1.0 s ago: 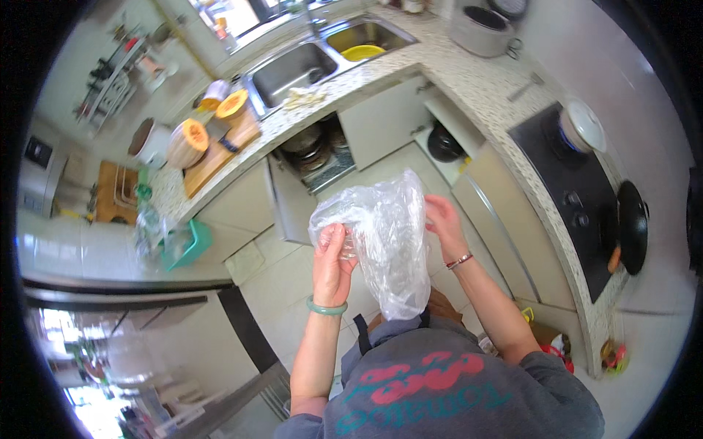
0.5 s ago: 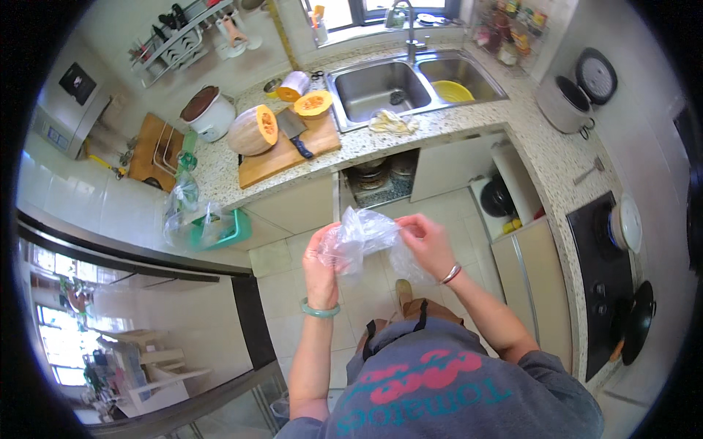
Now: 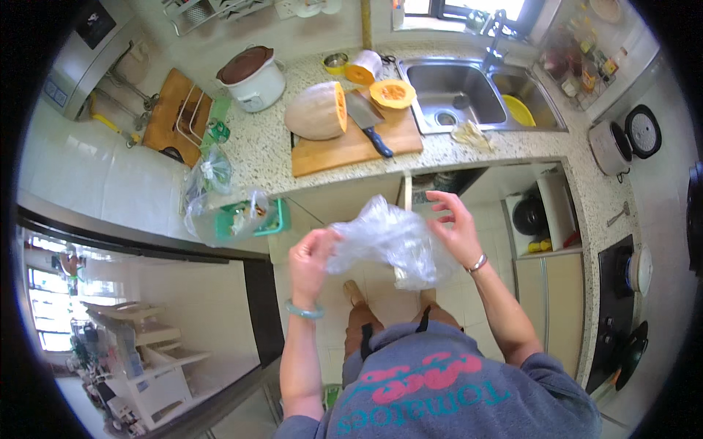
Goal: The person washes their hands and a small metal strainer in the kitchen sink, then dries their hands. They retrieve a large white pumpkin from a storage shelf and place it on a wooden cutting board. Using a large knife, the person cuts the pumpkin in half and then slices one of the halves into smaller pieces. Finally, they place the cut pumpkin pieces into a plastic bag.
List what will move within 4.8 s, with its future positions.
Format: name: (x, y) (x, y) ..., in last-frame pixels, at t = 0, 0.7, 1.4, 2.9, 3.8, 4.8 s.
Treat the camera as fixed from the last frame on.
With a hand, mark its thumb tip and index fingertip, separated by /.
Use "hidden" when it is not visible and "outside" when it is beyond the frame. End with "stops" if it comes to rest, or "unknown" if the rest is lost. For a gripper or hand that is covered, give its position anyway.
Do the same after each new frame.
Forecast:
clear plastic bag: (387, 239) (312, 216) (343, 145) (324, 180) (308, 163) (319, 118)
large pale pumpkin half: (316, 111) (316, 111) (325, 109) (316, 167) (304, 161) (312, 118)
left hand: (336, 235)/(340, 240) (280, 163)/(286, 174) (320, 91)/(311, 98) (291, 144)/(293, 149) (276, 147)/(299, 158) (299, 129)/(301, 122)
right hand: (424, 224)/(427, 194) (353, 204)/(354, 198) (356, 138)/(351, 141) (342, 144)/(345, 149) (328, 144)/(331, 166) (331, 110)/(332, 104)

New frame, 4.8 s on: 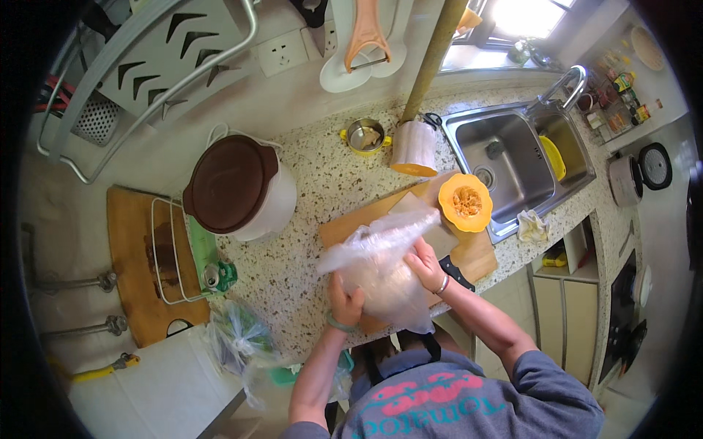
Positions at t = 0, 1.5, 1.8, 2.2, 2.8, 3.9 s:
clear plastic bag: (383, 266) (398, 292) (388, 278) (398, 295) (412, 298) (401, 284)
large pale pumpkin half: (383, 280) (399, 302) (399, 302) (395, 291) (409, 298) (409, 298)
left hand: (364, 291)/(347, 259) (373, 316)/(357, 294) (363, 274)/(361, 259) (338, 299)/(348, 295) (349, 263)/(359, 271) (400, 296)/(394, 267)
right hand: (403, 258)/(394, 236) (403, 248)/(408, 237) (403, 204)/(402, 201) (441, 238)/(428, 241) (462, 295)/(454, 270) (412, 270)/(397, 265)

